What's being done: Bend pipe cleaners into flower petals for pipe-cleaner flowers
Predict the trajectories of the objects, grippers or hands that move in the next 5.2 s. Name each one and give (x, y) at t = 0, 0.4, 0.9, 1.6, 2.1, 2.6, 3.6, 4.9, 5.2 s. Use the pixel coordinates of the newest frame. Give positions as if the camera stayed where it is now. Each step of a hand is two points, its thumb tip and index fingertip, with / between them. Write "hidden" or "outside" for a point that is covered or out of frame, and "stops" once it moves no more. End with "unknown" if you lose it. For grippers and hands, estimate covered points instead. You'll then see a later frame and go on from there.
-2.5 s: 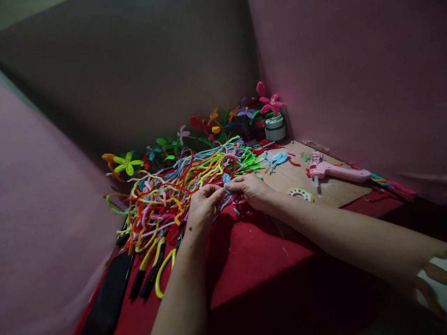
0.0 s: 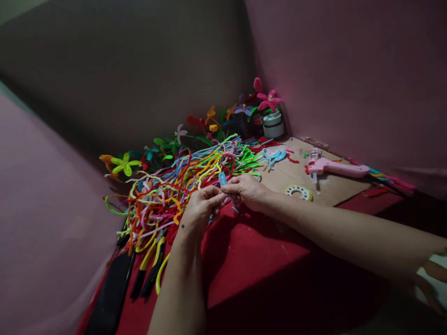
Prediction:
light blue pipe-cleaner petal: (223, 181) (222, 184) (218, 190) (219, 199) (219, 203) (221, 189) (226, 179) stops
left hand: (228, 196)/(223, 199) (224, 189)/(223, 192) (221, 187)/(221, 187) (221, 188)/(216, 194) (224, 192)/(220, 198) (218, 184)/(218, 191) (220, 188)/(217, 187) (231, 189)/(228, 184) (232, 191)/(228, 189)
right hand: (221, 189)/(230, 193) (220, 191)/(228, 195) (218, 201)/(226, 204) (219, 207)/(228, 207) (219, 207)/(229, 210) (218, 198)/(229, 201) (224, 186)/(226, 188) (225, 183)/(229, 185) (222, 182)/(229, 186)

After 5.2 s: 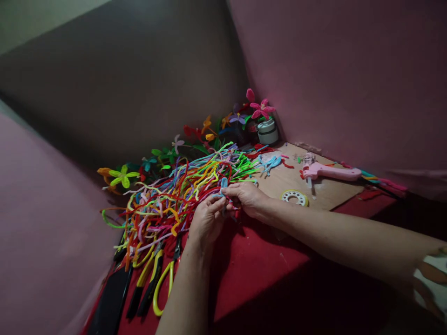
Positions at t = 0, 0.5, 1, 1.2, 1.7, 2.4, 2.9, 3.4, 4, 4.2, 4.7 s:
light blue pipe-cleaner petal: (223, 187) (226, 188) (226, 185) (226, 189) (225, 193) (208, 185) (211, 186) (217, 184) (215, 190) (211, 195) (214, 202)
left hand: (229, 199)/(225, 197) (234, 202)/(227, 193) (228, 196)/(226, 199) (227, 195)/(227, 200) (230, 198)/(228, 205) (213, 193)/(215, 195) (217, 194)/(219, 197) (219, 194)/(219, 193) (216, 193)/(213, 188) (215, 194)/(215, 194) (213, 194)/(213, 196)
right hand: (219, 190)/(226, 194) (222, 193)/(230, 195) (221, 186)/(225, 190) (224, 181)/(228, 187) (222, 184)/(228, 191) (216, 178)/(216, 176) (217, 191)/(217, 191) (220, 191)/(223, 193) (219, 196)/(220, 199) (215, 204)/(219, 208) (215, 210)/(221, 212)

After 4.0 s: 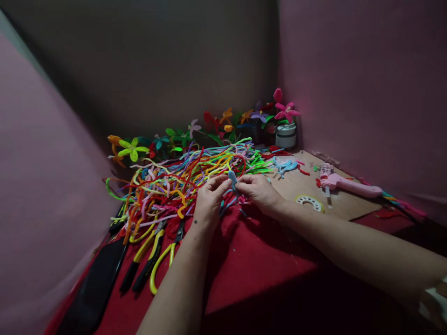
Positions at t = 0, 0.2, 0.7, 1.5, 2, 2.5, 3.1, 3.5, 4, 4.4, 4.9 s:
light blue pipe-cleaner petal: (233, 180) (228, 183) (231, 191) (232, 194) (229, 197) (230, 195) (233, 187) (232, 187) (231, 183) (236, 181) (243, 171)
left hand: (234, 182)/(229, 177) (233, 182)/(231, 183) (232, 182)/(230, 185) (231, 184)/(229, 184) (233, 188)/(228, 196) (233, 187)/(230, 193) (234, 188)/(231, 189) (236, 188)/(235, 190) (234, 186)/(233, 189) (234, 192)/(235, 195) (244, 190)/(244, 197)
right hand: (235, 186)/(235, 190) (231, 193)/(234, 198) (230, 199)/(236, 202) (229, 204)/(237, 207) (228, 204)/(236, 210) (229, 203)/(235, 208) (231, 195)/(237, 199) (237, 196)/(235, 198) (232, 192)/(234, 195) (234, 186)/(244, 192) (239, 176)/(244, 177)

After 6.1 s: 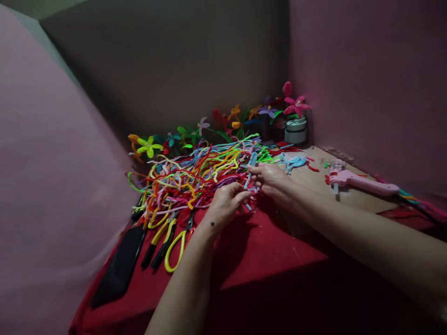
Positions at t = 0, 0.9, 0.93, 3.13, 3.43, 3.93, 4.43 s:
light blue pipe-cleaner petal: (251, 165) (250, 172) (250, 171) hidden (244, 189) (237, 185) (240, 188)
scissors with yellow and orange handles: (183, 238) hidden hidden (240, 222) (197, 237) (192, 235) (186, 234)
right hand: (244, 168)/(252, 168) (249, 179)/(255, 174) (248, 179)/(254, 175) unknown

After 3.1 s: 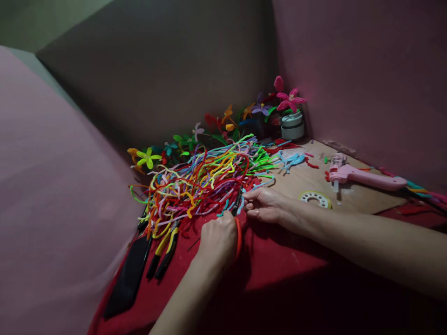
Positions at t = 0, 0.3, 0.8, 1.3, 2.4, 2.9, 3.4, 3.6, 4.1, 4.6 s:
light blue pipe-cleaner petal: hidden (242, 194) (233, 191) (237, 194) (231, 193) (245, 158) (299, 161) stops
scissors with yellow and orange handles: (237, 230) (196, 247) (191, 245) (185, 244) stops
left hand: (221, 225)/(225, 225) (197, 240)/(191, 248) (212, 215)/(211, 213) (238, 191)/(240, 196) (238, 192)/(237, 195) (254, 161)/(251, 167) (300, 149)/(297, 153) (270, 142)/(268, 148) (236, 200)/(235, 200) (235, 201)/(236, 203)

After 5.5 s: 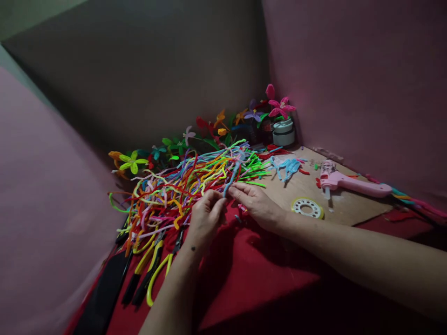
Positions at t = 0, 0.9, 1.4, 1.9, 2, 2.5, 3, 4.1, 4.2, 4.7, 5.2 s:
long light blue pipe cleaner: (227, 188) (250, 186) (245, 187) (228, 195) (229, 194) (210, 246) (163, 194) (214, 245) (218, 250) (224, 241) (224, 238)
left hand: (228, 200)/(224, 205) (234, 216)/(235, 226) (243, 202)/(242, 197) (223, 198)/(225, 195) (223, 200)/(228, 194) (220, 197)/(226, 197) (224, 202)/(227, 194) (231, 204)/(229, 212) (235, 205)/(233, 212) (240, 210)/(235, 219) (229, 195)/(229, 202)
right hand: (228, 191)/(221, 194) (256, 158)/(245, 158) (246, 169)/(235, 166) (233, 193)/(235, 200) (233, 195)/(236, 200) (239, 198)/(233, 201) (232, 199)/(233, 207) (229, 195)/(236, 202) (231, 196)/(238, 199) (244, 176)/(250, 175) (239, 177)/(241, 181)

